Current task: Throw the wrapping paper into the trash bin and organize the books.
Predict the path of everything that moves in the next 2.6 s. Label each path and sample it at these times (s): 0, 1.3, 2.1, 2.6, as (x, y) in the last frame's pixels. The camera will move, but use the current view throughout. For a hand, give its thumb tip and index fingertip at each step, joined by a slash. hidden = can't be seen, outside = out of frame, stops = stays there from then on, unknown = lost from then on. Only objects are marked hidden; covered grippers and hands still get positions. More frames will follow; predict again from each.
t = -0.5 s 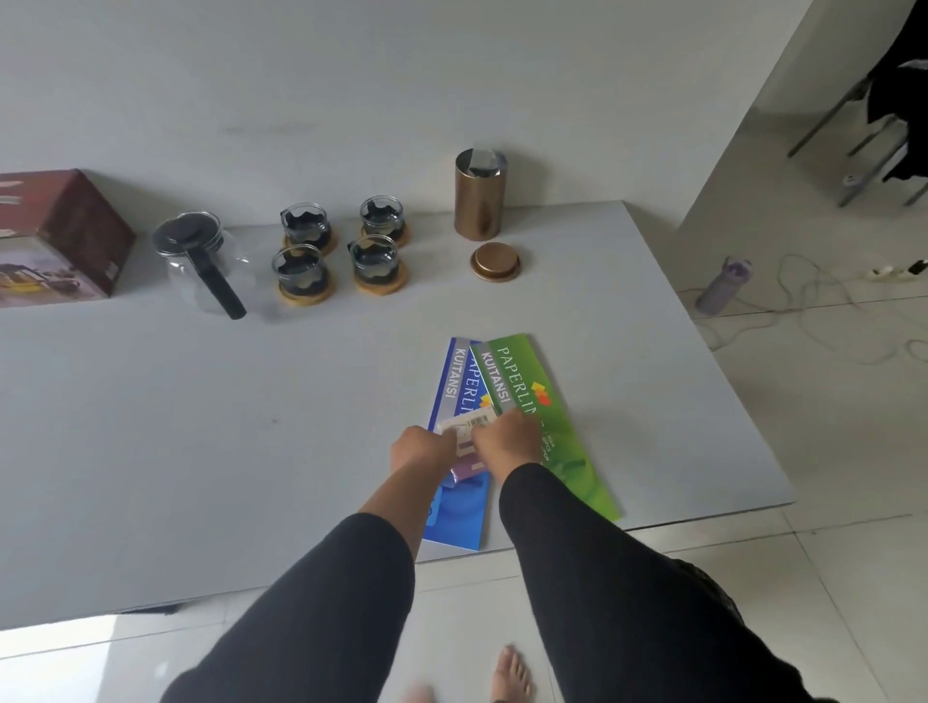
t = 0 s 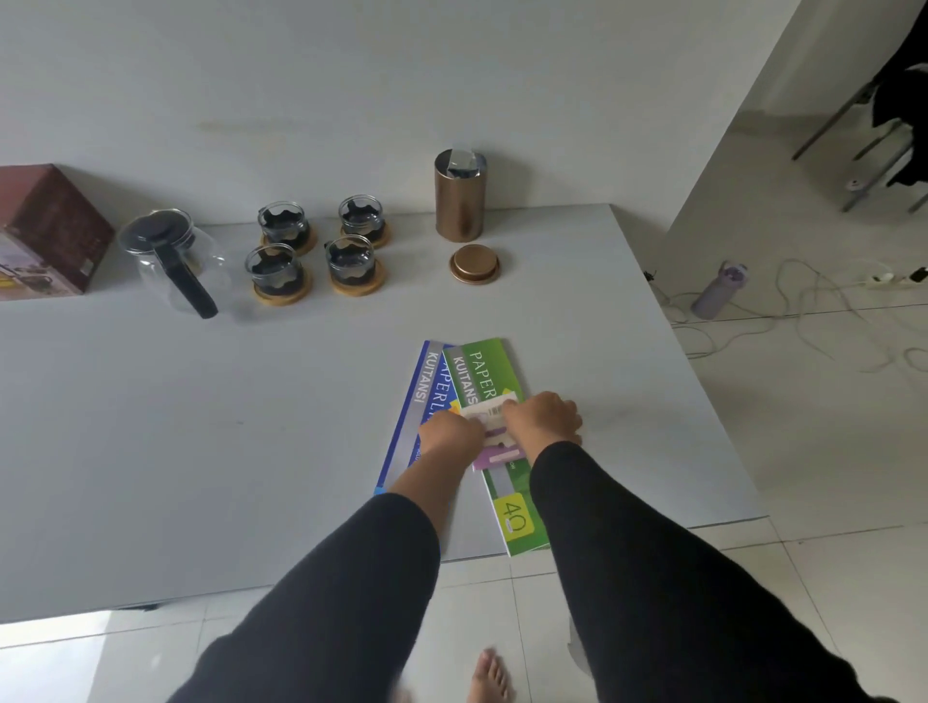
stack of green and blue receipt books with a small purple pack: (483, 432) (438, 449) (561, 283) (549, 266)
left hand: (465, 423)/(454, 429) (424, 433)/(419, 430) (552, 271)/(529, 277) (534, 250)/(523, 258)
right hand: (514, 400)/(534, 408) (460, 434)/(455, 441) (576, 260)/(577, 266) (564, 247)/(562, 256)

